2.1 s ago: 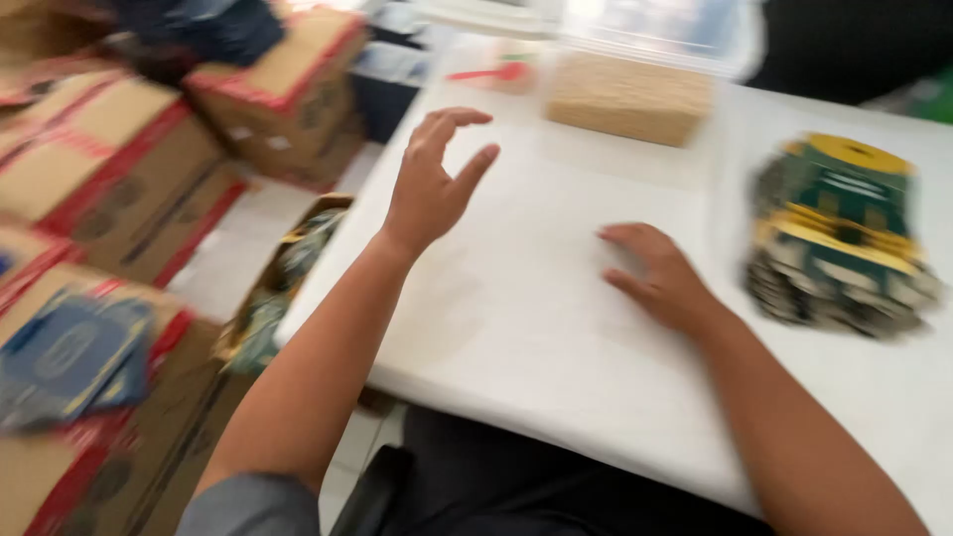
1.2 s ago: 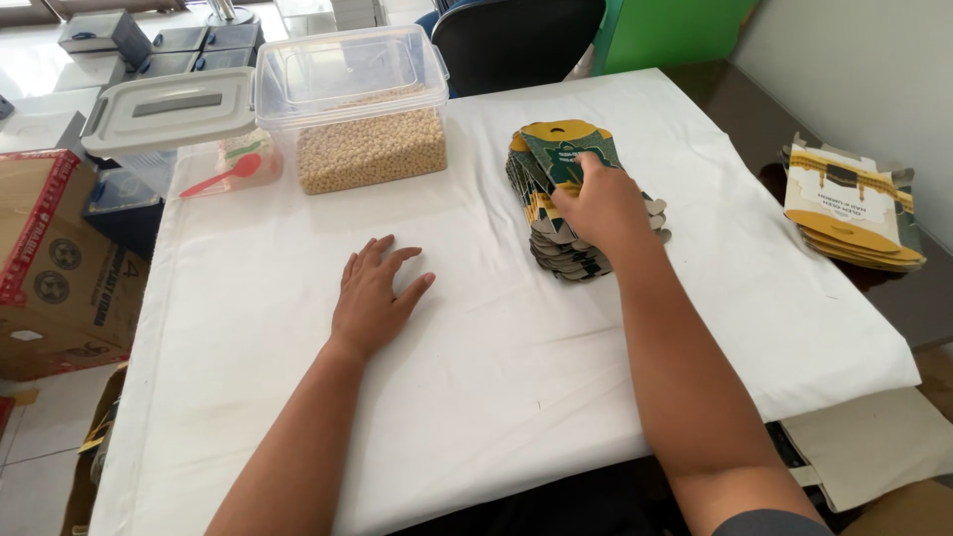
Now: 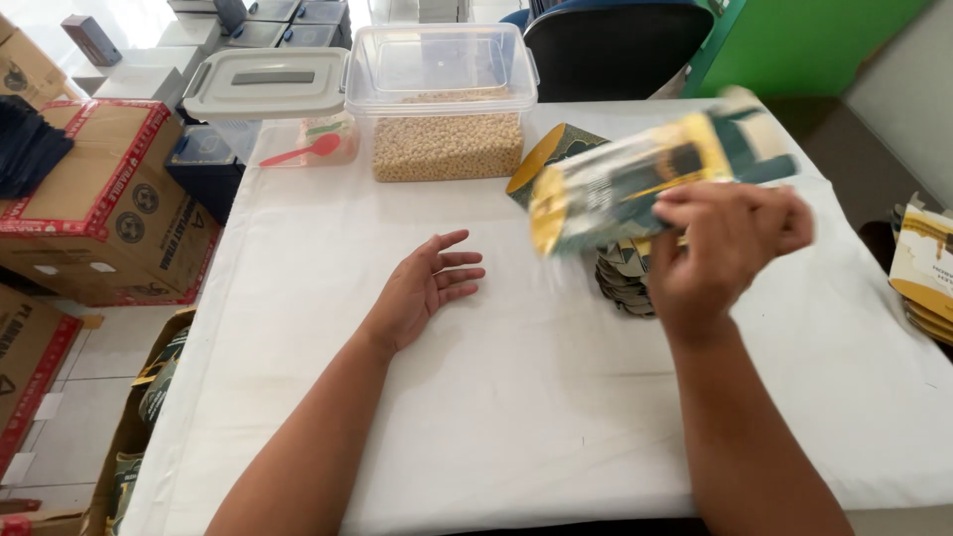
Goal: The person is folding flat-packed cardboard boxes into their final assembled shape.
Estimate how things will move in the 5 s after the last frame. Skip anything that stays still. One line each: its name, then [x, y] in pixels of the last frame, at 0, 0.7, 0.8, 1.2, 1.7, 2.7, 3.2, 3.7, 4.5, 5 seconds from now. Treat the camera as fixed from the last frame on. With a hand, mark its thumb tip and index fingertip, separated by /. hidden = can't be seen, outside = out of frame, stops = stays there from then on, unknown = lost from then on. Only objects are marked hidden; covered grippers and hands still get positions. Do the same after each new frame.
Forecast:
green and yellow cardboard gift box: [655, 176] [484, 241] [488, 254] [521, 283] [500, 257] [500, 285] [492, 276] [499, 271] stops
left hand: [435, 239]/[466, 235] [466, 265]/[448, 232] [471, 272]/[445, 232] [548, 367]/[484, 230] [522, 312]/[441, 216] [481, 302]/[488, 279] [482, 275]/[463, 215] [509, 351]/[515, 293] [501, 317]/[504, 305] [500, 322]/[501, 305]
right hand: [700, 207]/[663, 219] [545, 248]/[533, 241] [533, 264]/[520, 235] [545, 313]/[509, 262] [525, 291]/[599, 229] [538, 295]/[529, 270] [538, 308]/[552, 274] [513, 346]/[534, 300] [517, 314]/[504, 295] [514, 325]/[519, 302]

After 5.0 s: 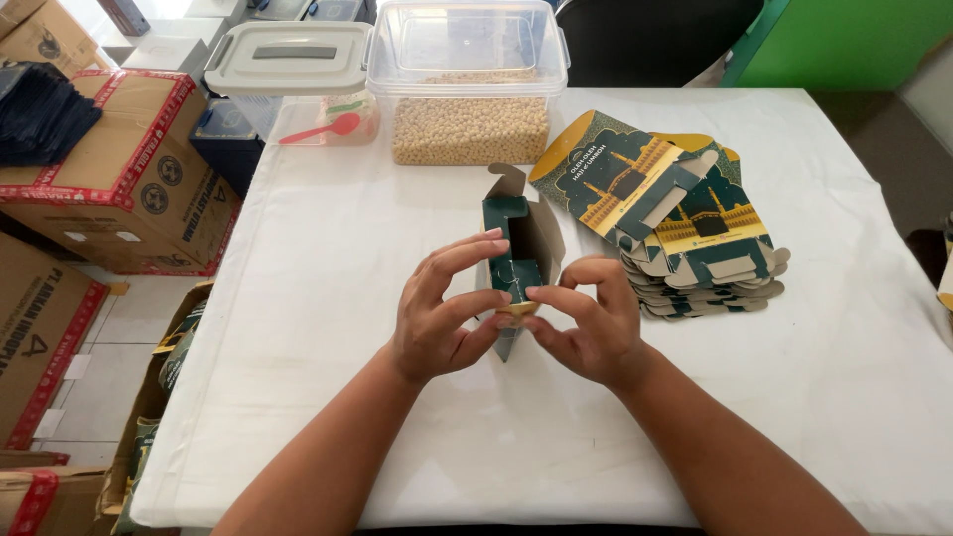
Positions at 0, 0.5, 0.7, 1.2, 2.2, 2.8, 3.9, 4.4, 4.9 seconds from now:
green and yellow cardboard gift box: [520, 265] [518, 261] [539, 254] [530, 280] [517, 270] [516, 243] [532, 254] stops
left hand: [512, 318]/[514, 300] [480, 275]/[460, 218] [521, 296]/[498, 248] [525, 351]/[536, 319] [520, 334]/[522, 320] [508, 280]/[473, 241] [522, 300]/[514, 265] stops
right hand: [527, 321]/[534, 298] [554, 299]/[581, 271] [585, 258]/[583, 242] [560, 356]/[543, 261] [533, 333]/[544, 318] [536, 367]/[518, 297] [533, 269]/[539, 274] [524, 277]/[548, 281] [527, 277]/[545, 288]

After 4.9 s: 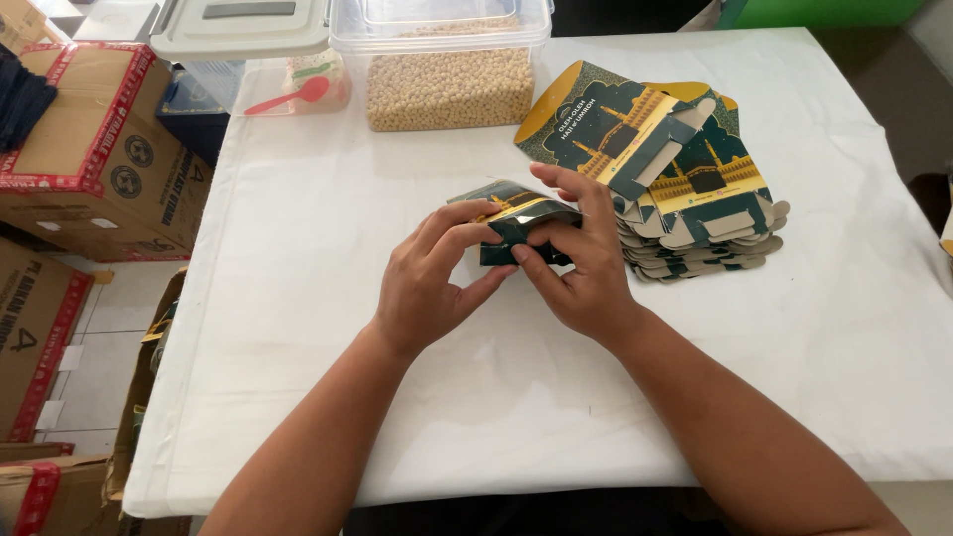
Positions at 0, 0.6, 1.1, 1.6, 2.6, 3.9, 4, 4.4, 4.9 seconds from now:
green and yellow cardboard gift box: [515, 222] [493, 212] [488, 214] [488, 215] [493, 204] [522, 250] [520, 249] [514, 232] [516, 232]
left hand: [507, 266]/[497, 235] [505, 254]/[511, 239] [506, 260]/[512, 233] [516, 261]/[513, 238] [476, 230]/[447, 194] [539, 336]/[518, 266] [539, 331]/[515, 264] [536, 305]/[508, 250] [535, 304]/[502, 245]
right hand: [513, 245]/[533, 256] [523, 250]/[517, 228] [516, 245]/[521, 244] [512, 248]/[514, 239] [534, 230]/[546, 193] [570, 312]/[550, 241] [565, 302]/[549, 236] [515, 267]/[549, 190] [534, 249]/[557, 188]

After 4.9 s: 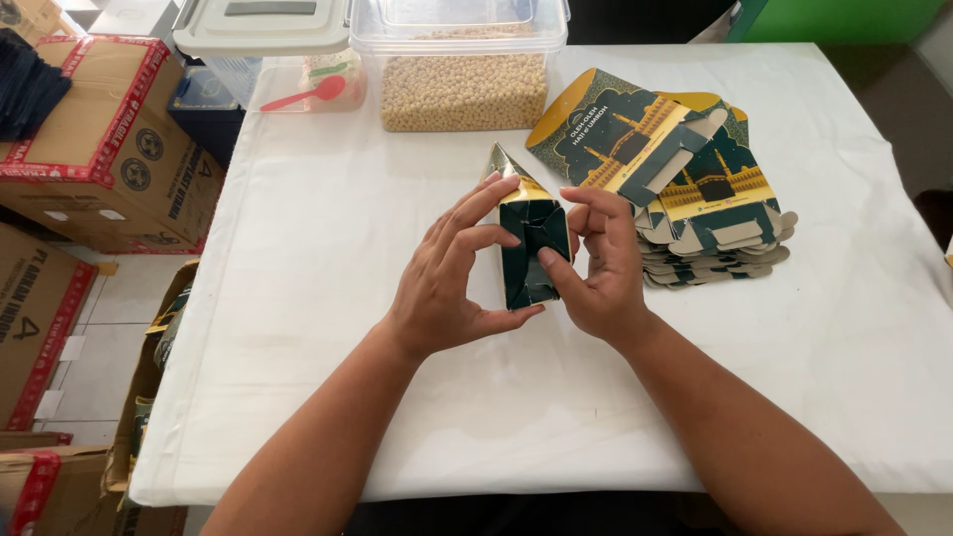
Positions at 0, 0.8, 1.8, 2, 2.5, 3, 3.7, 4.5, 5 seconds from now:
green and yellow cardboard gift box: [530, 232] [533, 212] [529, 247] [529, 247] [533, 236] [532, 185] [516, 223] [492, 234] [515, 243]
left hand: [547, 304]/[517, 244] [543, 299]/[489, 182] [524, 298]/[506, 236] [525, 302]/[504, 241] [536, 318]/[500, 222] [454, 210]/[420, 157] [520, 252]/[438, 155] [498, 254]/[503, 183] [535, 292]/[473, 172]
right hand: [546, 250]/[571, 191] [538, 248]/[591, 186] [542, 294]/[560, 231] [542, 294]/[560, 238] [544, 283]/[568, 233] [546, 227]/[663, 142] [545, 221]/[570, 170] [567, 238]/[558, 220] [568, 253]/[564, 183]

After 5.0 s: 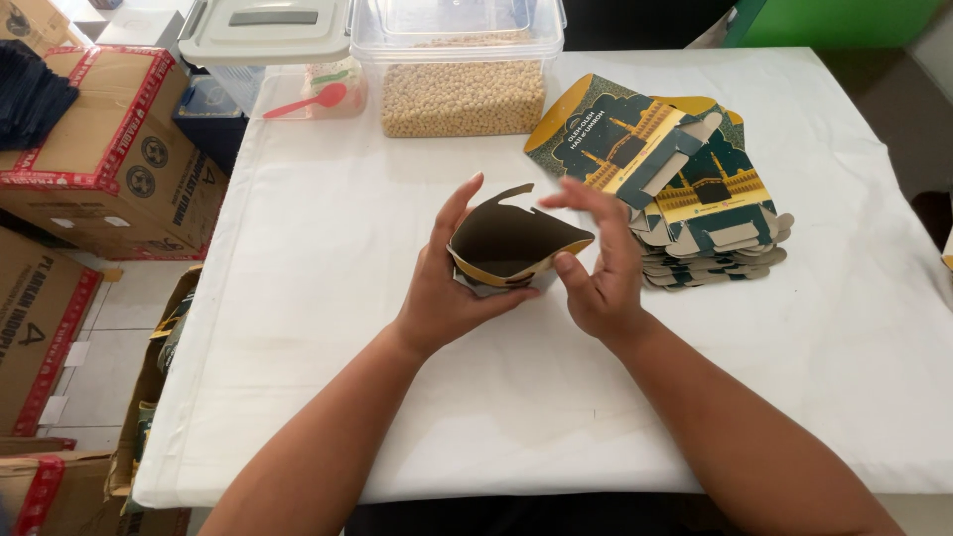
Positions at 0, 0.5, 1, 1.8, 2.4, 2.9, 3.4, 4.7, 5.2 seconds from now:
green and yellow cardboard gift box: [514, 246] [515, 259] [517, 260] [512, 257] [507, 257] [510, 262] [513, 265] [377, 245] outside
left hand: [534, 294]/[472, 177] [482, 254]/[469, 182] [475, 251]/[503, 203] [476, 240]/[476, 223] [502, 250]/[478, 261] [490, 239]/[466, 199] [496, 276]/[494, 185] [378, 313]/[311, 231] [2, 350]/outside
right hand: [566, 255]/[562, 187] [570, 236]/[549, 225] [575, 236]/[546, 229] [545, 262]/[557, 207] [495, 303]/[501, 225] [543, 238]/[535, 235] [554, 264]/[510, 213] [534, 229]/[512, 245] [533, 236]/[513, 249]

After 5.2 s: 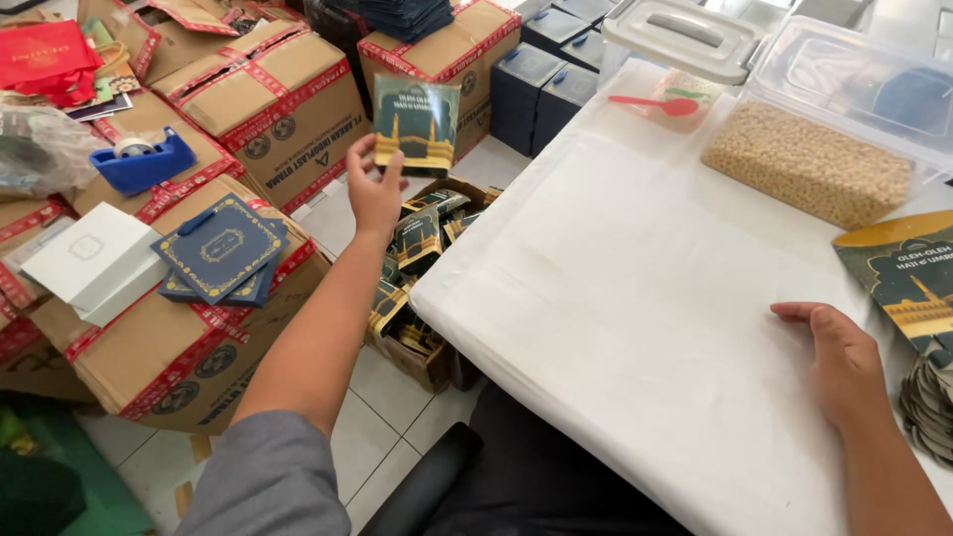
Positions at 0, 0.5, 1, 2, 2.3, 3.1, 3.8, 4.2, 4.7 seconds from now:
green and yellow cardboard gift box: [911, 280] [911, 280] [911, 280] [747, 291] [768, 264] [762, 266] [767, 313] [764, 313] [758, 297]
left hand: [399, 156]/[381, 143] [468, 175]/[453, 163] [765, 300]/[782, 252] [726, 247]/[761, 258] [772, 266]/[782, 241] [817, 358]/[804, 217] [808, 337]/[835, 302] [821, 312]/[835, 303] [823, 266]/[850, 244]
right hand: [819, 310]/[780, 311] [812, 310]/[775, 312] [814, 306]/[831, 301] [896, 294]/[870, 273] [950, 304]/[889, 274] [872, 366]/[899, 254] [843, 333]/[869, 298] [863, 340]/[864, 312] [880, 346]/[918, 311]

